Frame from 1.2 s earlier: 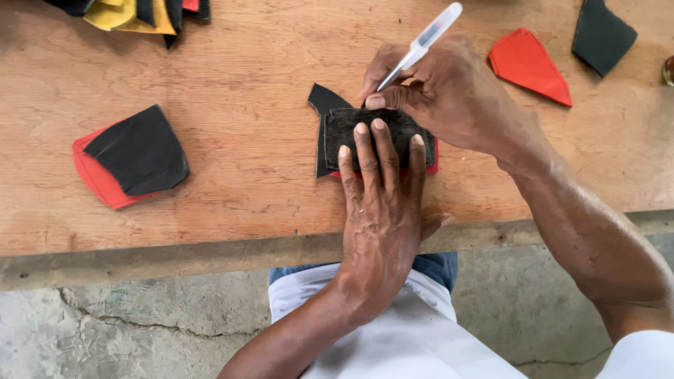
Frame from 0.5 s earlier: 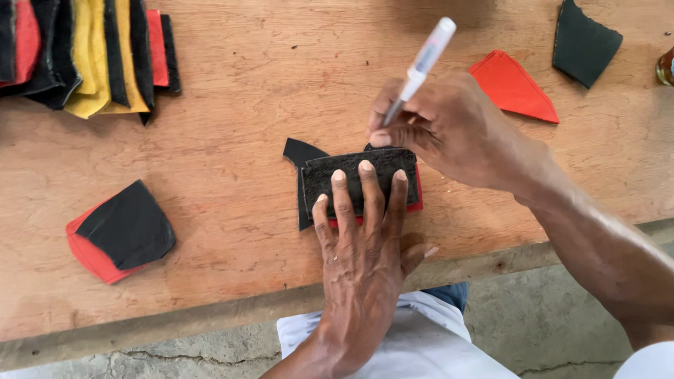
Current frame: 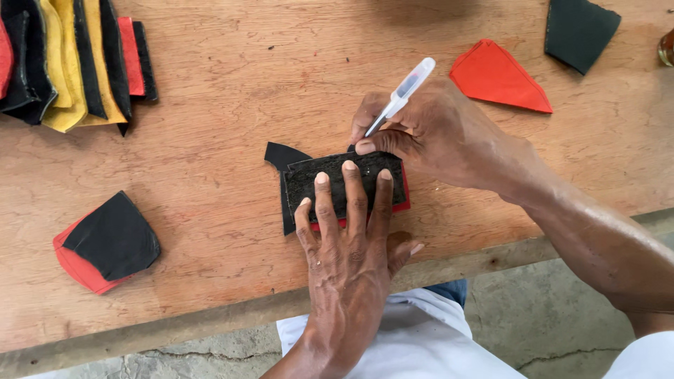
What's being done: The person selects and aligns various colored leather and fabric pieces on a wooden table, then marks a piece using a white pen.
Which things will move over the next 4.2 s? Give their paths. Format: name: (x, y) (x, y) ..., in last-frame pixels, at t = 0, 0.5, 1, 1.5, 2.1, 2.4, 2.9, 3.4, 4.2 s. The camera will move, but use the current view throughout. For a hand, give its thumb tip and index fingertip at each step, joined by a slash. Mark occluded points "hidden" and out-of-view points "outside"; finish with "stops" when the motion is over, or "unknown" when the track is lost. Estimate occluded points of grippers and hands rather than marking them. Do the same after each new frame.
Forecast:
white pen: (395, 102) (447, 109) (440, 123) (446, 119) (363, 150) (491, 37) hidden hidden hidden
black rectangular template: (345, 187) (359, 181) (364, 183) (366, 184) (366, 209) (444, 129) (625, 176) outside outside
joined black and red leather piece: (335, 191) (335, 191) (335, 191) (335, 191) (335, 191) (342, 180) (342, 187) (358, 205) (357, 204)
left hand: (423, 243)/(386, 174) (420, 241)/(386, 175) (419, 238)/(385, 174) (418, 239)/(384, 174) (370, 242)/(340, 206) (347, 253)/(330, 222) (322, 229)/(292, 208) (313, 208)/(297, 181) (289, 225)/(287, 221)
right hand: (361, 147)/(364, 138) (400, 146)/(406, 132) (400, 155)/(402, 143) (406, 157)/(407, 144) (377, 202)/(387, 148) (451, 102)/(478, 95) (612, 144)/(618, 151) (641, 166)/(646, 169) (532, 179)/(534, 162)

